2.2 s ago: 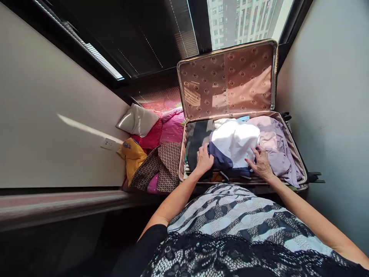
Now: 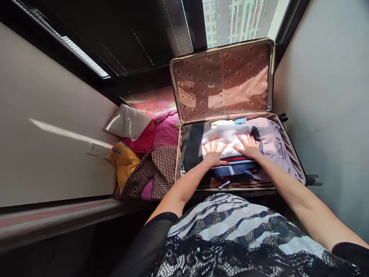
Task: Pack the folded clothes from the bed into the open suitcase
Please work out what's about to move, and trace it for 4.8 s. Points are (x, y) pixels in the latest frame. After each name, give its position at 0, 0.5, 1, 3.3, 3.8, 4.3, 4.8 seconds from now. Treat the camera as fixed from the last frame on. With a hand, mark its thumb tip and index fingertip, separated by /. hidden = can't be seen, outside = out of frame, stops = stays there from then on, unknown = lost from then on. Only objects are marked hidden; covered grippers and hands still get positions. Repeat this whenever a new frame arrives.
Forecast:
white and navy garment with striped hem: (231, 145) (232, 144) (237, 142) (236, 171) stops
brown monogram-patterned garment: (153, 170) (153, 170) (153, 170) hidden hidden (234, 141) (238, 140)
left hand: (229, 164)/(227, 144) (231, 165)/(228, 147) (199, 163)/(200, 158) unknown

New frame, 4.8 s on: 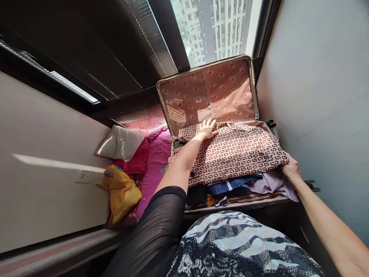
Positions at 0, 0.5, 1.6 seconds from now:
brown monogram-patterned garment: (232, 151) (234, 158) (226, 157)
left hand: (219, 132)/(215, 121) (215, 144)/(215, 136) unknown

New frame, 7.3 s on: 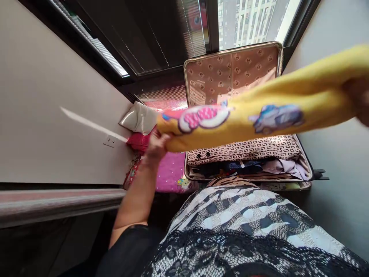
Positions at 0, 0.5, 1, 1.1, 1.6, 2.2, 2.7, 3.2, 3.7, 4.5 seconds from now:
yellow cartoon-print blanket: (254, 112) (243, 153) (243, 137) (243, 141) (240, 146) (239, 148) (240, 142) (243, 138) (243, 142) (243, 142)
left hand: (178, 132)/(175, 124) (201, 146)/(200, 149) (199, 127)/(193, 121) (206, 127)/(200, 119) unknown

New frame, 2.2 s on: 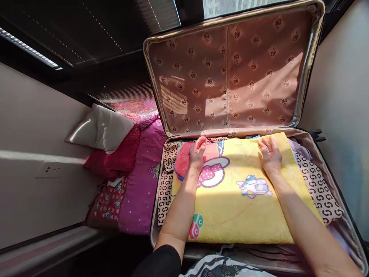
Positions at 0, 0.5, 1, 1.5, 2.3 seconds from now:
yellow cartoon-print blanket: (239, 191) (241, 177) (246, 181) (247, 189) (247, 189)
tan packing strap with buckle clip: hidden hidden hidden (235, 249) outside
left hand: (202, 142)/(204, 139) (197, 135)/(201, 134) (242, 217)/(247, 201) (229, 245)/(229, 250) outside
right hand: (262, 147)/(265, 137) (275, 137)/(276, 137) (255, 263)/(256, 267) (244, 251)/(244, 256) outside

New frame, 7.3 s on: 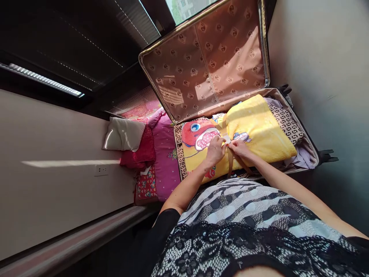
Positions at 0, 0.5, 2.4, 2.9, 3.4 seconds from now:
dark suitcase lid with pink lining: (205, 62) (205, 62) hidden (207, 68) (242, 133)
left hand: (224, 145)/(226, 144) (210, 168)/(202, 157) unknown
right hand: (224, 146)/(230, 151) (259, 145)/(258, 135) (271, 64)/(279, 62) (263, 60)/(264, 56) unknown

